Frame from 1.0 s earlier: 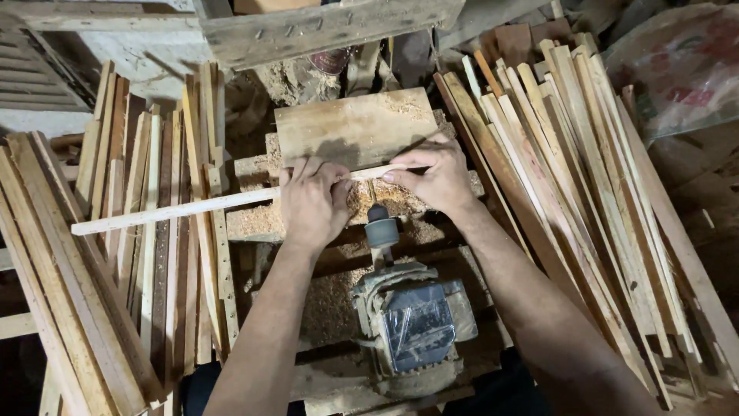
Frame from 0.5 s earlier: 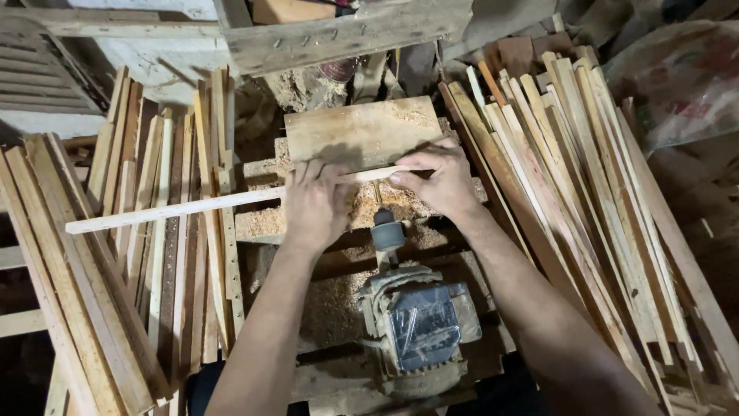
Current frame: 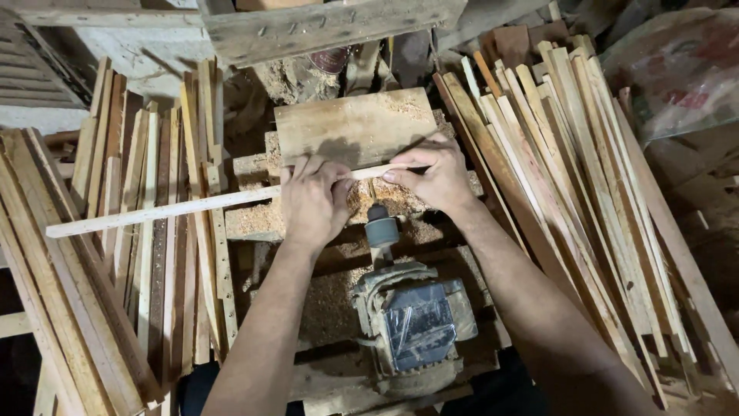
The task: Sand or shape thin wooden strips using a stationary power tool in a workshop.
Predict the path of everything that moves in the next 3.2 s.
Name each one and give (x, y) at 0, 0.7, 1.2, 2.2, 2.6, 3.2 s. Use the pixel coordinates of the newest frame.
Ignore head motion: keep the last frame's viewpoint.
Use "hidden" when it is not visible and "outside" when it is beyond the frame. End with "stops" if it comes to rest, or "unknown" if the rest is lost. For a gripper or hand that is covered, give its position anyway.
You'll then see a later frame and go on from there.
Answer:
long thin pale wooden strip: (242, 199) (231, 197) (225, 201) (206, 203) (196, 210) (181, 204)

